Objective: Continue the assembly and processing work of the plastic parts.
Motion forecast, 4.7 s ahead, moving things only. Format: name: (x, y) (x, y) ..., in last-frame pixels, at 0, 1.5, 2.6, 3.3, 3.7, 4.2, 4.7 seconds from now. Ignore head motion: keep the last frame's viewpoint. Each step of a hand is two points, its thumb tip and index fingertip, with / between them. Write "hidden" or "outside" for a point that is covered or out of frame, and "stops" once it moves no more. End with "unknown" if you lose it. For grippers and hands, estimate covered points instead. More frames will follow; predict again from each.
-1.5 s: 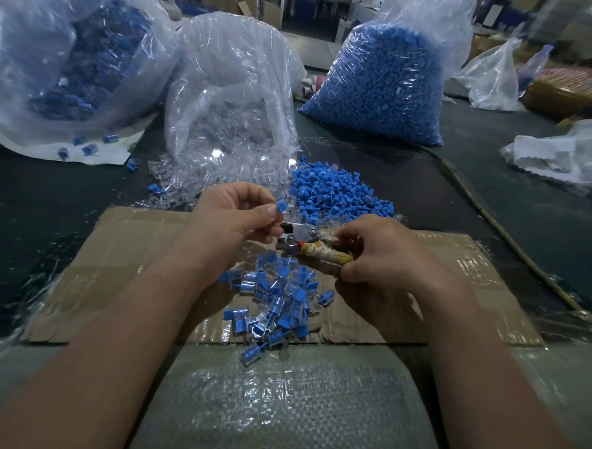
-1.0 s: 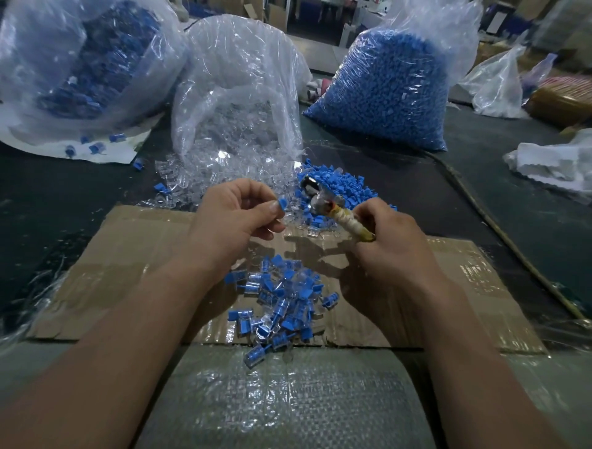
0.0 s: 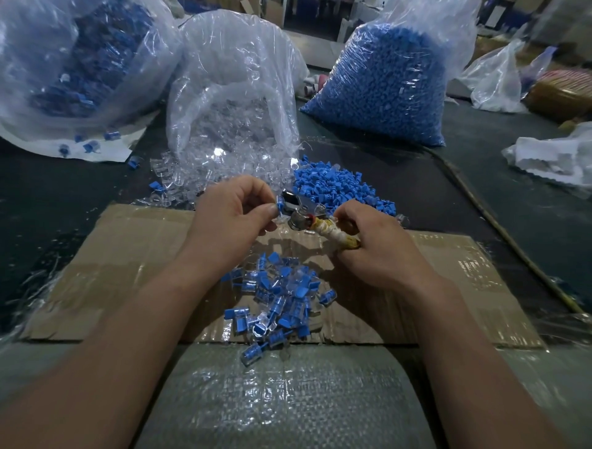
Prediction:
pliers with tape-wrapped handle: (327, 227) (331, 246) (335, 252) stops
small clear plastic housing: hidden hidden hidden hidden (260, 200) (270, 205) (274, 208)
left hand: (275, 206)/(280, 205) (304, 253)/(304, 253) (242, 203)/(251, 187) (249, 201)/(249, 186) (261, 201)/(264, 191) (266, 205)/(267, 201) (269, 210)/(270, 206)
right hand: (329, 247)/(328, 224) (314, 272)/(320, 221) (339, 221)/(336, 215) (347, 218)/(342, 214) (380, 200)/(374, 202) (355, 211)/(353, 205) (349, 216)/(349, 206)

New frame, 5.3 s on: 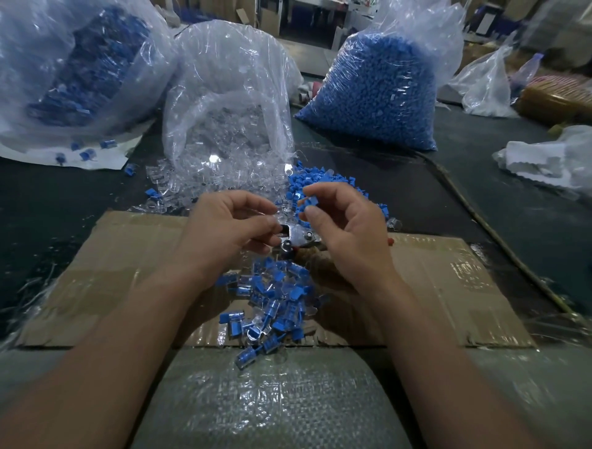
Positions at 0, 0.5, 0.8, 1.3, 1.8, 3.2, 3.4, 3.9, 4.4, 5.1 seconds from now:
pliers with tape-wrapped handle: (319, 254) (319, 254) (319, 254) (319, 254) (319, 254) (326, 255) (326, 255) (325, 241) (322, 224) (320, 233)
small clear plastic housing: (280, 216) (281, 219) (284, 221) (283, 221) (289, 221) (274, 213) (276, 214) (269, 211) stops
small blue plastic insert: (310, 202) (291, 218) (289, 222) (287, 223) (292, 221) (275, 210) (276, 211) (269, 209) (271, 204) (270, 209)
left hand: (274, 221)/(275, 212) (279, 225)/(281, 215) (283, 225)/(285, 217) (281, 224)/(282, 222) (286, 229)/(287, 220) (270, 218)/(271, 213) (271, 218)/(271, 214) (263, 213)/(265, 209) stops
right hand: (301, 209)/(300, 194) (289, 225)/(282, 201) (291, 226)/(280, 202) (283, 232)/(279, 206) (289, 229)/(290, 197) (328, 273)/(328, 237) (321, 284)/(324, 229) (334, 253)/(330, 238) (320, 246)/(325, 223) (317, 251)/(316, 236)

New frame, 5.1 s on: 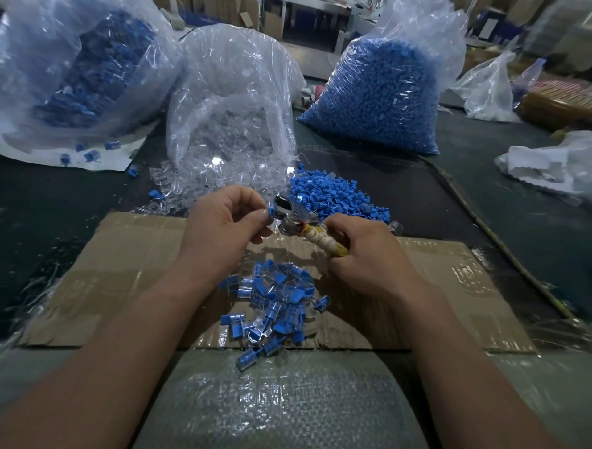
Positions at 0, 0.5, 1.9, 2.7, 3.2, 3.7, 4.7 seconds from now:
pliers with tape-wrapped handle: (321, 236) (320, 232) (330, 258) stops
small clear plastic housing: hidden hidden hidden (271, 213) (274, 216) (274, 217) (288, 226)
small blue plastic insert: hidden hidden hidden hidden hidden (358, 210) (293, 228)
left hand: (265, 213)/(270, 211) (260, 207)/(266, 206) (258, 223)/(263, 194) (269, 214)/(268, 210) (271, 220)/(272, 213) (269, 220)/(274, 213) (288, 230)/(290, 225)
right hand: (317, 255)/(316, 240) (321, 247)/(313, 222) (342, 218)/(339, 219) (366, 208)/(363, 203) (345, 228)/(342, 227) (350, 210)/(338, 199) (283, 238)/(286, 222)

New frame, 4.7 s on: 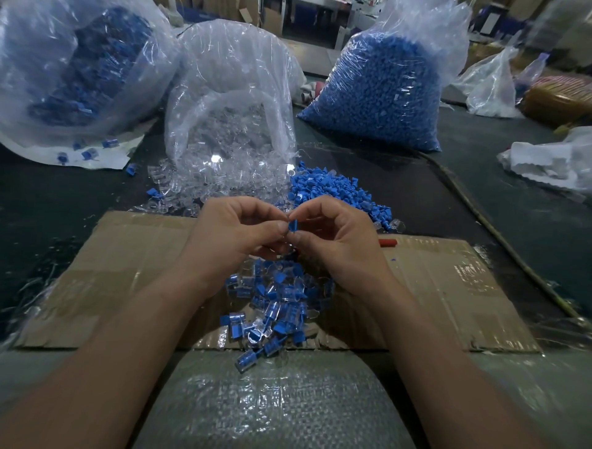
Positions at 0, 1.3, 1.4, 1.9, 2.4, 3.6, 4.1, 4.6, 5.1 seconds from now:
pliers with tape-wrapped handle: (330, 256) (330, 256) (330, 256) (330, 256) (330, 256) (325, 221) (323, 230) (322, 232) (323, 241)
small clear plastic housing: (288, 224) (286, 223) (286, 224) (287, 227) (281, 220) (270, 207) (274, 210) (270, 210) (267, 204)
small blue plastic insert: (293, 226) (290, 225) (291, 225) (291, 229) (282, 218) (270, 204) (273, 208) (269, 208) (267, 201)
left hand: (288, 228)/(289, 223) (286, 230)/(286, 223) (284, 232)/(285, 223) (286, 233)/(287, 227) (278, 223)/(278, 220) (263, 207)/(267, 204) (268, 211)/(272, 208) (263, 210)/(269, 209) (260, 204)/(262, 201)
right hand: (283, 236)/(286, 220) (284, 236)/(279, 204) (287, 233)/(285, 200) (287, 237)/(285, 203) (339, 240)/(344, 217) (332, 246)/(329, 220) (324, 254)/(323, 230) (323, 253)/(318, 237) (325, 252)/(316, 226)

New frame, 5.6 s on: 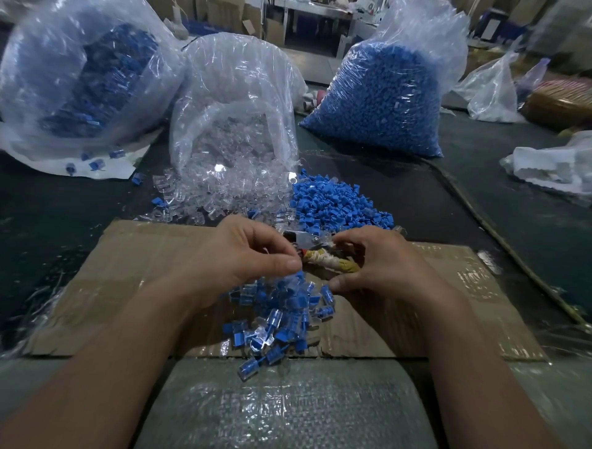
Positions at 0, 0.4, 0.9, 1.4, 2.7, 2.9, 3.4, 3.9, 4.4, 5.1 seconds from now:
small clear plastic housing: hidden hidden hidden hidden (271, 228) (274, 230) (285, 240) (288, 243) stops
small blue plastic insert: hidden hidden hidden hidden hidden hidden (302, 229) (296, 235) (296, 239) (292, 240)
left hand: (298, 269)/(302, 267) (237, 217)/(240, 191) (247, 226)/(247, 210) (258, 231)/(257, 202) (277, 242)/(276, 224) (279, 245)/(278, 228) (291, 255)/(291, 236) (293, 250)/(292, 236) (293, 252)/(292, 240) (294, 253)/(296, 240)
right hand: (321, 285)/(325, 234) (324, 274)/(326, 230) (352, 220)/(351, 219) (373, 215)/(369, 213) (363, 201)/(363, 215) (364, 197)/(364, 215) (303, 213)/(303, 225) (294, 219)/(297, 233) (296, 221)/(306, 243) (292, 224)/(306, 248)

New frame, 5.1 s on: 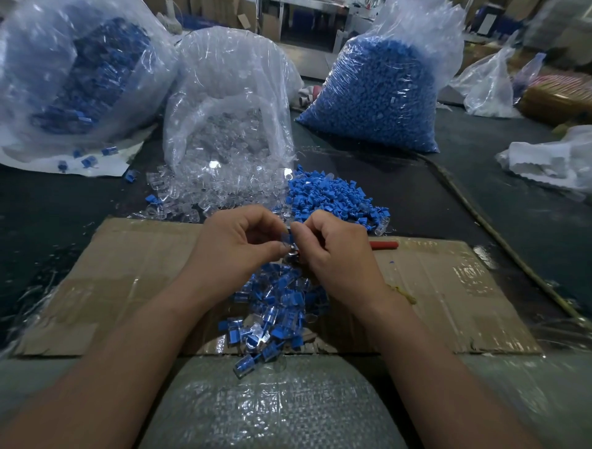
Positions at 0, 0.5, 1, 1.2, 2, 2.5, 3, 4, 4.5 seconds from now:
pliers with tape-wrapped handle: (331, 259) (331, 259) (331, 259) (331, 259) (331, 259) (329, 260) (324, 248) (315, 236) (313, 236)
small clear plastic housing: (284, 242) (285, 238) (282, 231) (278, 229) (281, 234) (271, 223) (266, 219) (266, 214) (263, 213)
small blue plastic insert: (288, 237) (293, 232) (285, 229) (281, 228) (285, 236) (272, 220) (267, 217) (265, 212) (262, 211)
left hand: (290, 249)/(291, 237) (294, 241)/(294, 226) (287, 236)/(285, 231) (278, 237)/(281, 231) (281, 243)/(282, 234) (266, 224)/(266, 219) (261, 222)/(263, 217) (259, 213)/(264, 211) (255, 211)/(261, 210)
right hand: (287, 220)/(302, 245) (293, 219)/(284, 224) (281, 228)/(281, 226) (276, 244)/(271, 216) (286, 237)/(279, 215) (334, 279)/(336, 234) (341, 260)/(334, 247) (316, 259)/(317, 237) (319, 255)/(312, 238)

